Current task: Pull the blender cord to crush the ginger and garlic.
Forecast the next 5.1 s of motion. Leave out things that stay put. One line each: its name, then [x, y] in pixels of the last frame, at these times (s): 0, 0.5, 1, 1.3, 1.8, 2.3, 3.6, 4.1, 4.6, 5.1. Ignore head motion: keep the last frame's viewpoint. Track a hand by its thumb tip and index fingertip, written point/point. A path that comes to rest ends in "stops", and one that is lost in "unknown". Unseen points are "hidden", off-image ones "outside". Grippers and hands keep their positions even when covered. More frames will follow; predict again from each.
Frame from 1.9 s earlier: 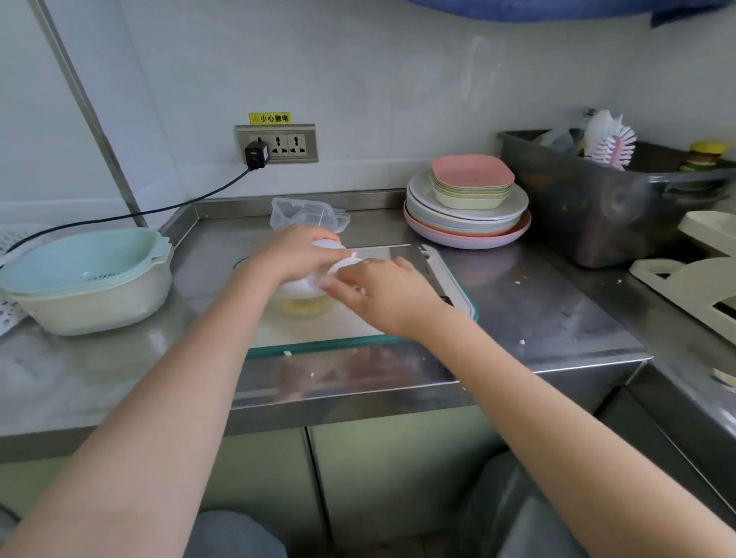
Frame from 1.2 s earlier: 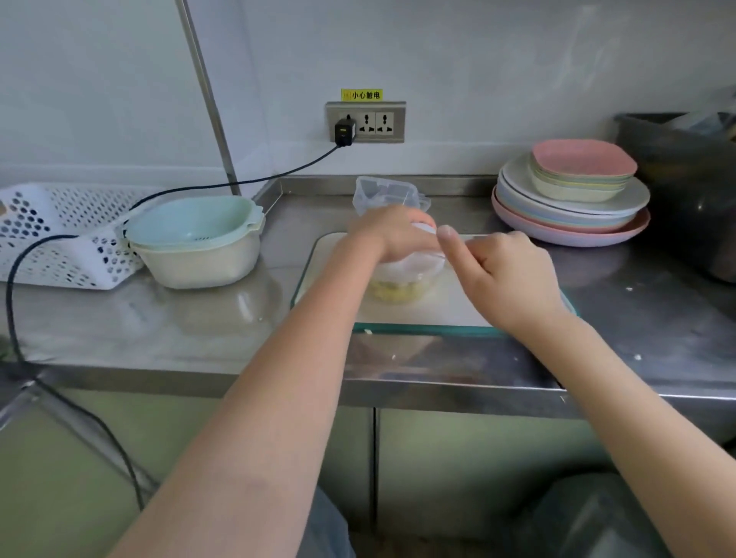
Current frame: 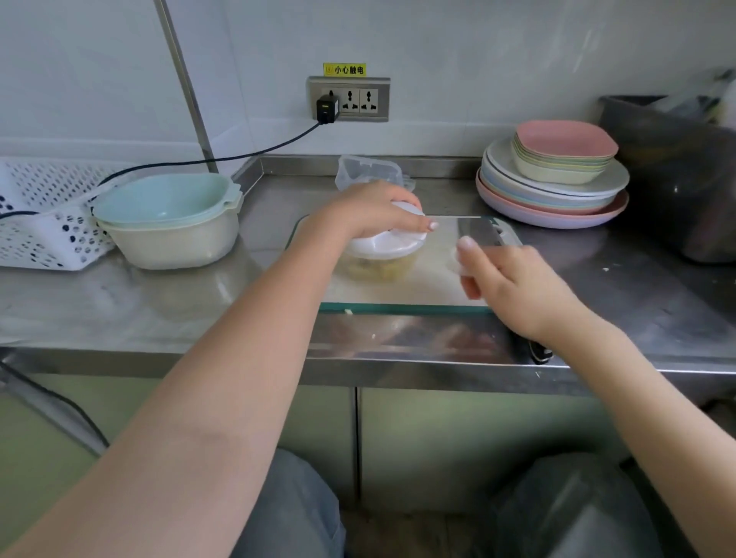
pull-cord food chopper with white lid: [384, 243] [380, 244] [386, 242] [384, 244] [366, 243] [378, 235] [387, 232] [387, 230] [382, 229] [380, 233]
white ring handle of the chopper cord: [418, 243] [413, 246] [413, 255] [413, 260] [404, 212] [427, 205] [433, 207] [476, 190] [520, 179] [426, 212]
left hand: [437, 223]/[424, 221] [439, 226]/[425, 222] [437, 227]/[425, 218] [437, 231]/[426, 221] [396, 214]/[412, 220] [424, 208]/[415, 200] [439, 197]/[422, 202] [437, 190]/[416, 198] [428, 188]/[409, 194] [427, 188]/[408, 195]
right hand: [455, 235]/[478, 289] [389, 246]/[412, 292] [428, 258]/[470, 305] [382, 274]/[418, 293] [397, 204]/[413, 232] [432, 170]/[446, 225] [431, 190]/[445, 233] [485, 160]/[482, 200] [536, 151]/[520, 190] [432, 192]/[440, 228]

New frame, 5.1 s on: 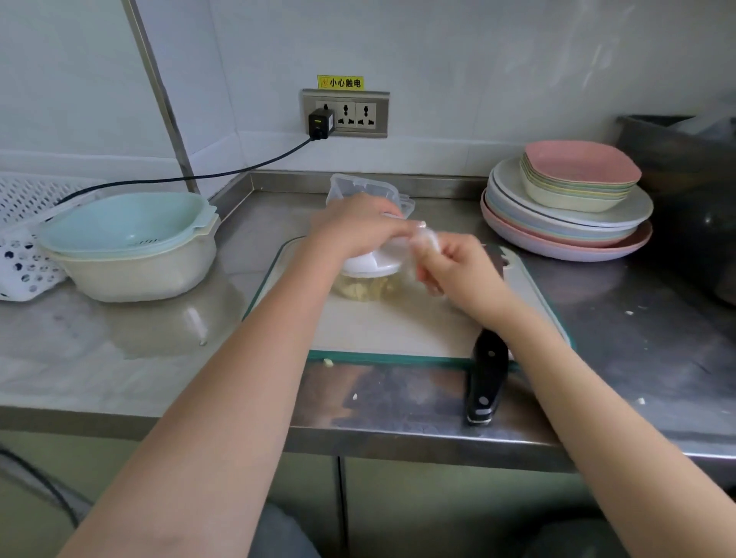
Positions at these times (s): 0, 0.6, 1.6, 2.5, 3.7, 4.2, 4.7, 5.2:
white ring handle of the chopper cord: [422, 245] [535, 220] [494, 218] [474, 233] [437, 228] [535, 223] [486, 218] [519, 215]
right hand: [430, 222]/[437, 264] [552, 190]/[533, 234] [489, 201]/[486, 242] [467, 214]/[468, 256] [428, 212]/[446, 251] [532, 202]/[539, 247] [489, 191]/[496, 240] [520, 193]/[511, 239]

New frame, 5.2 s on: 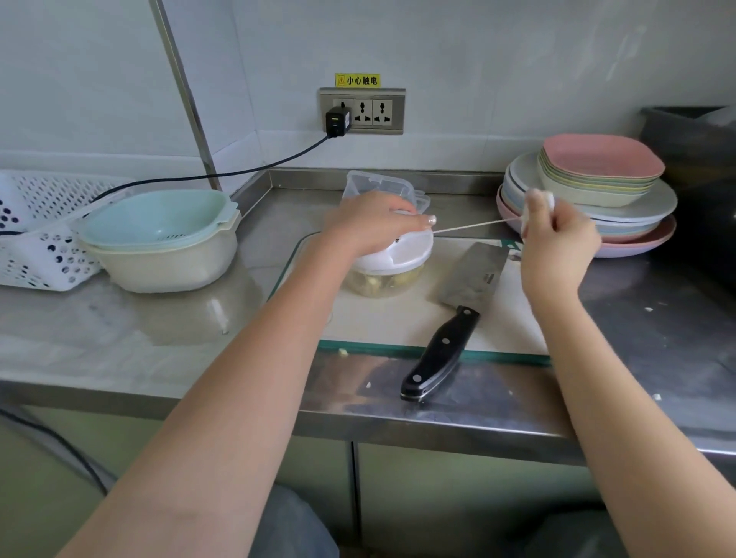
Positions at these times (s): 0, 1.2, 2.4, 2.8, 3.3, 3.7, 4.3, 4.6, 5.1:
pull-cord food chopper with white lid: [388, 258] [376, 268] [405, 255] [407, 256] [409, 262] [396, 262] [400, 261] [391, 265] [391, 263]
white ring handle of the chopper cord: [534, 211] [419, 261] [462, 274] [454, 266] [517, 301] [582, 336] [419, 273] [538, 297] [451, 249]
left hand: [433, 213]/[418, 216] [419, 225]/[414, 221] [456, 228]/[442, 214] [455, 233]/[443, 217] [464, 241]/[451, 218] [448, 234]/[437, 214] [451, 241]/[441, 219] [439, 239]/[434, 217] [442, 240]/[438, 221]
right hand: [535, 188]/[526, 235] [400, 266]/[434, 299] [440, 274]/[482, 307] [423, 275]/[470, 302] [524, 290]/[559, 353] [574, 292]/[608, 366] [413, 256]/[445, 315] [516, 262]/[556, 336] [446, 222]/[474, 291]

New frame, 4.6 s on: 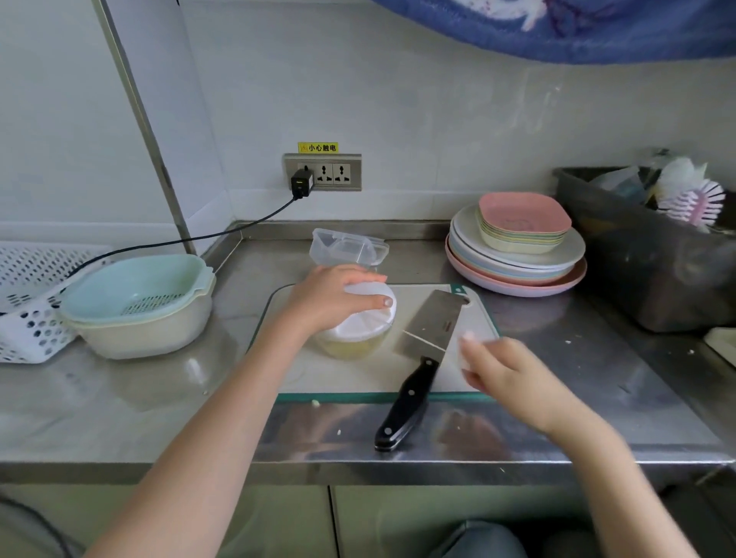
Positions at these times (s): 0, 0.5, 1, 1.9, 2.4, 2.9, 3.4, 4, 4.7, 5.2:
pull-cord food chopper with white lid: [354, 321] [354, 320] [359, 321] [358, 323] [360, 321] [363, 323] [367, 323] stops
white ring handle of the chopper cord: [466, 354] [398, 317] [385, 327] [472, 372] [511, 384] [454, 354] [398, 353] [504, 404] [417, 365] [521, 413]
left hand: [393, 298]/[389, 276] [394, 301]/[392, 279] [397, 302]/[395, 281] [397, 302]/[395, 280] [402, 301]/[396, 279] [405, 302]/[400, 280] [403, 304]/[399, 279] [409, 302]/[404, 280] stops
right hand: [446, 329]/[483, 384] [393, 296]/[419, 349] [381, 319]/[412, 370] [469, 316]/[487, 401] [534, 316]/[511, 394] [503, 306]/[455, 362] [439, 325]/[387, 377] [544, 343]/[526, 410] [456, 323]/[410, 374] [560, 361]/[535, 420]

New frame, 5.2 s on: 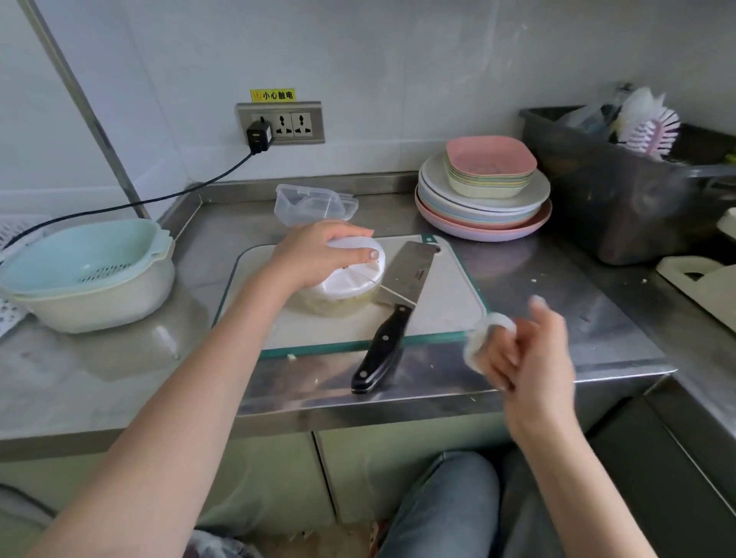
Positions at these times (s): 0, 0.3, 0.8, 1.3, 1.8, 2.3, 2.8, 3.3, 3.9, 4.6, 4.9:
pull-cord food chopper with white lid: [343, 276] [342, 277] [344, 278] [345, 277] [348, 279] [346, 279] [348, 281] [352, 280] [356, 280] stops
white ring handle of the chopper cord: [488, 342] [388, 296] [467, 332] [520, 339] [501, 327] [444, 304] [383, 300] [395, 295] [549, 334] [418, 310] [459, 308]
left hand: [382, 251]/[377, 229] [381, 252]/[378, 232] [382, 254]/[379, 233] [384, 255]/[381, 235] [384, 255]/[382, 234] [386, 256]/[382, 234] [390, 258]/[386, 237] [394, 258]/[391, 238] [394, 256]/[390, 235] [399, 259]/[396, 240] [401, 258]/[398, 240]
right hand: [523, 291]/[500, 346] [431, 268]/[384, 304] [508, 273]/[478, 333] [563, 287]/[537, 342] [547, 268]/[512, 326] [502, 267]/[441, 309] [439, 262]/[378, 306] [433, 254]/[387, 295] [605, 273]/[561, 312] [467, 254]/[421, 309] [517, 261]/[457, 309]

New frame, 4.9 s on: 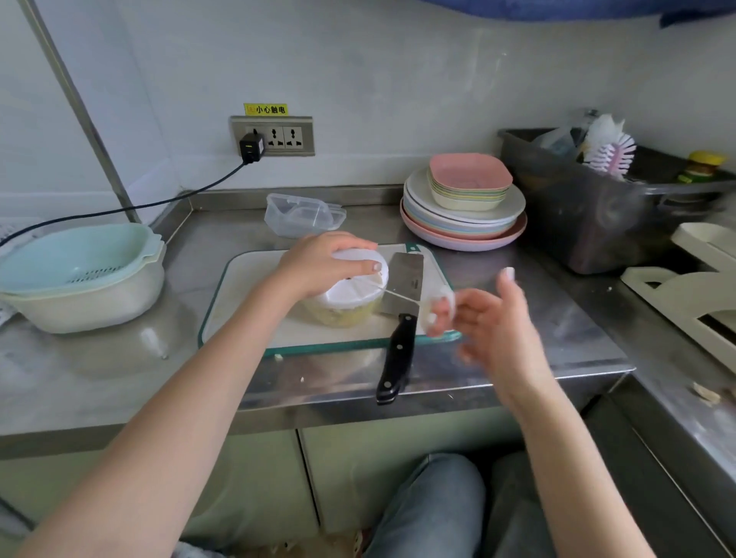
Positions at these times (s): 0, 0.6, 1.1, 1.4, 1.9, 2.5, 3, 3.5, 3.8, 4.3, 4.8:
white ring handle of the chopper cord: [438, 311] [425, 329] [530, 362] [404, 328] [454, 355] [520, 379] [452, 332] [383, 323] [509, 354] [420, 312] [387, 307]
right hand: [491, 268]/[436, 311] [472, 279]/[433, 331] [569, 302]/[544, 348] [446, 279]/[413, 334] [500, 294]/[462, 366] [572, 321]/[527, 386] [504, 288]/[452, 337] [414, 306]/[381, 329] [568, 299]/[514, 350] [480, 280]/[415, 323] [433, 272]/[384, 318]

